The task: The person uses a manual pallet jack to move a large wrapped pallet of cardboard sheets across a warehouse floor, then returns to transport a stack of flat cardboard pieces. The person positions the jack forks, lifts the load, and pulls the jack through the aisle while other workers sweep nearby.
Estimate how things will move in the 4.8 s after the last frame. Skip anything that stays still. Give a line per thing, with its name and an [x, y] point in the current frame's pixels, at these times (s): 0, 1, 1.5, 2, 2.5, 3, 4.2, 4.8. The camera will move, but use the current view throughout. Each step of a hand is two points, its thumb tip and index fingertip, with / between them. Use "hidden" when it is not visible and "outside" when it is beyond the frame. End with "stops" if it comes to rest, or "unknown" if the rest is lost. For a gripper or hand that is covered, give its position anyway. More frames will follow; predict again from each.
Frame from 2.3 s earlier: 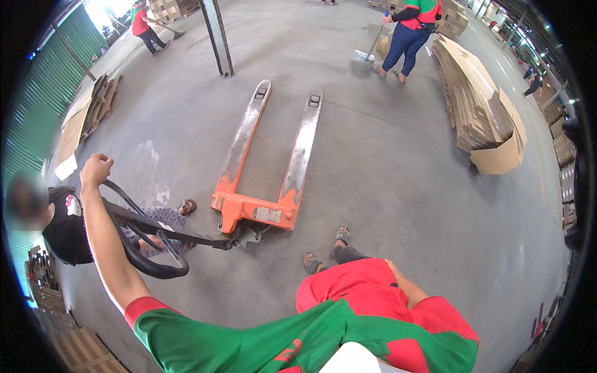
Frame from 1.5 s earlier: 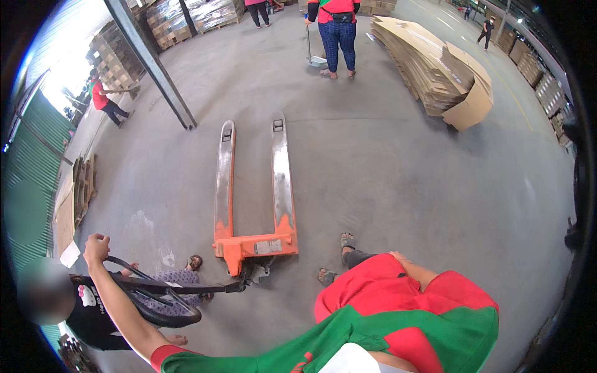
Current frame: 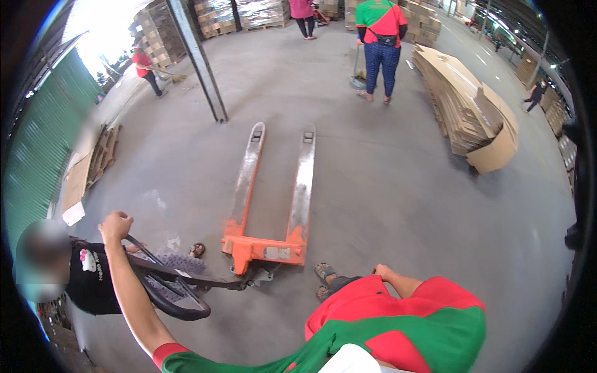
orange manual pallet jack: [261, 250] [162, 283] [166, 280] [172, 282] [174, 285] [175, 286] [193, 293] [183, 292]
left hand: [130, 219]/[125, 219] [125, 212]/[129, 211] [134, 197]/[139, 196] [137, 190]/[141, 187] [135, 194]/[140, 192] [137, 192]/[141, 188] [137, 186]/[141, 182] [133, 186]/[138, 187]
right hand: [369, 276]/[372, 273] [181, 298]/[188, 298] [189, 295]/[204, 293] [208, 288]/[218, 287] [212, 288]/[217, 288] [206, 289]/[213, 289] [205, 285]/[212, 287] [209, 283]/[217, 283]

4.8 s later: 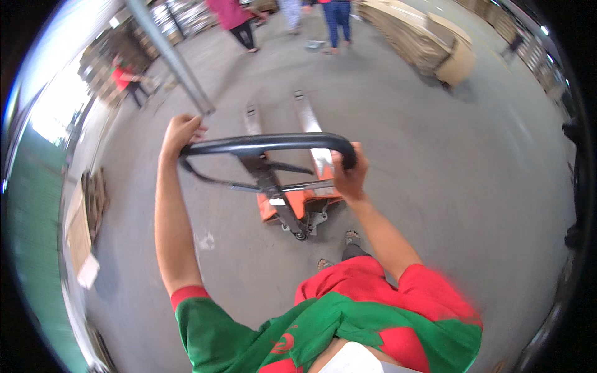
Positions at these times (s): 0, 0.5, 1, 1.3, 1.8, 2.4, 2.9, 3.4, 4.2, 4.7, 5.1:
orange manual pallet jack: [297, 200] [276, 206] [276, 211] [275, 209] [284, 201] [318, 185] [312, 194] [369, 210] [412, 248] [359, 256] [349, 244]
left hand: [199, 118]/[200, 124] [147, 199]/[156, 186] outside/[295, 369] [260, 372]/[290, 364] [301, 349]/[311, 349] [319, 248]/[336, 228] [189, 121]/[199, 126] [225, 280]/[242, 277] [395, 347]/[379, 363] outside/[349, 370] [335, 371]/[328, 352]
right hand: [335, 152]/[341, 149] [341, 147]/[344, 149] [345, 146]/[346, 146] [344, 147]/[344, 146] [340, 149]/[343, 148] [330, 154]/[337, 150] [332, 149]/[338, 146] [372, 196]/[377, 199] [443, 277]/[443, 277] [425, 309]/[427, 310] [430, 288]/[435, 293]

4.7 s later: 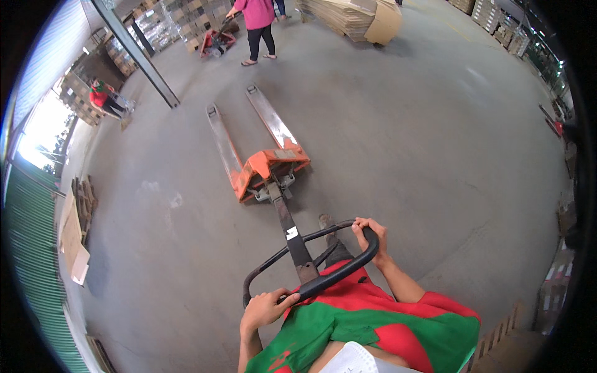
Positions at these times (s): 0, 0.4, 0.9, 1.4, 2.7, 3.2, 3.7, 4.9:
orange manual pallet jack: [268, 168] [245, 146] [276, 115] [282, 103] [211, 100] [217, 89] [212, 75] [255, 112]
left hand: [297, 297]/[289, 297] [239, 251]/[236, 236] [178, 183]/[172, 179] [215, 196]/[209, 190] [120, 150]/[130, 146] [165, 83]/[168, 85] [141, 108]/[159, 108] [227, 46]/[236, 57]
right hand: [356, 226]/[360, 229] [338, 188]/[345, 194] [308, 155]/[322, 162] [327, 146]/[340, 152] [289, 157]/[299, 152] [307, 78]/[314, 85] [284, 76]/[292, 81] [359, 68]/[360, 76]

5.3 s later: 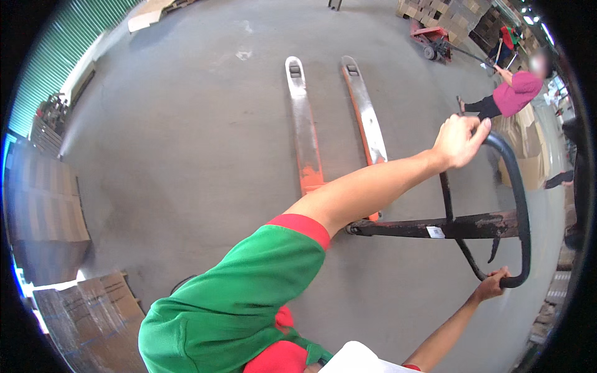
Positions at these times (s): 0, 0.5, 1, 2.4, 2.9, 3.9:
orange manual pallet jack: [347, 200] [393, 146] [399, 102] [361, 27] [333, 19] [320, 15]
left hand: [485, 123]/[471, 139] [492, 109]/[482, 105] [434, 66]/[430, 66] [351, 23]/[353, 29] [344, 32]/[347, 36] [337, 30]/[338, 30]
right hand: [505, 268]/[499, 270] [519, 175]/[515, 180] [471, 88]/[468, 90] [376, 22]/[373, 23] [360, 23]/[358, 25] [350, 28]/[348, 31]

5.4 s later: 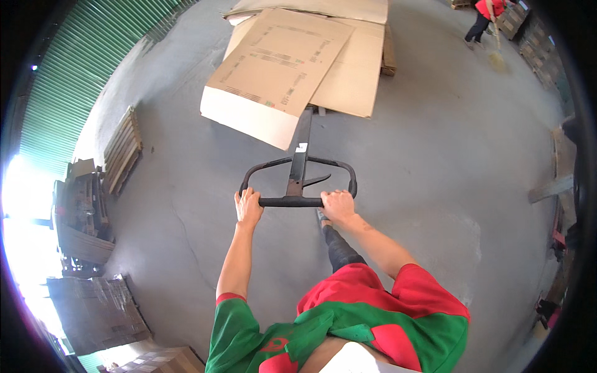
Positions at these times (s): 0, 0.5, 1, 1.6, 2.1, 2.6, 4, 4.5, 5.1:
orange manual pallet jack: [300, 154] [300, 125] [302, 129] [300, 109] [300, 96] [298, 52] [301, 67] [303, 89] [304, 114]
wooden pallet stack topped with flat cardboard: [303, 61] [303, 61] [303, 61] [303, 61] [303, 61] [303, 61] [294, 39] [302, 30] [305, 34]
left hand: [260, 205]/[259, 200] [268, 184]/[264, 173] [274, 182]/[268, 182] [259, 154]/[258, 155] [251, 133]/[252, 134] [242, 68]/[246, 71] [264, 74]/[267, 74] [272, 113]/[272, 113] [278, 157]/[275, 158]
right hand: [322, 207]/[328, 201] [311, 186]/[318, 178] [311, 187]/[323, 187] [329, 155]/[332, 159] [322, 136]/[330, 139] [311, 74]/[319, 77] [327, 77]/[327, 74] [312, 107]/[319, 109] [316, 161]/[318, 159]

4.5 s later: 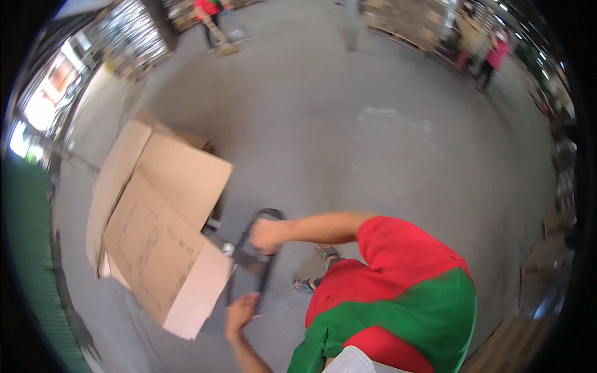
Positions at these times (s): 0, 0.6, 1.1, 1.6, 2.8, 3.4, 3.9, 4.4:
orange manual pallet jack: [233, 252] [259, 258] [229, 245] [213, 237] [266, 259] [268, 259] [223, 244] [217, 230]
left hand: [254, 297]/[251, 296] [302, 301]/[300, 303] [224, 296]/[226, 297] [191, 282]/[198, 281] [316, 291]/[312, 301] [319, 294]/[313, 295] [238, 278]/[228, 278] [206, 272]/[208, 273]
right hand: [261, 249]/[264, 242] [322, 261]/[319, 257] [263, 240]/[256, 235] [221, 229]/[222, 225] [314, 258]/[312, 251] [329, 264]/[320, 259] [259, 220]/[254, 217] [213, 207]/[219, 203]

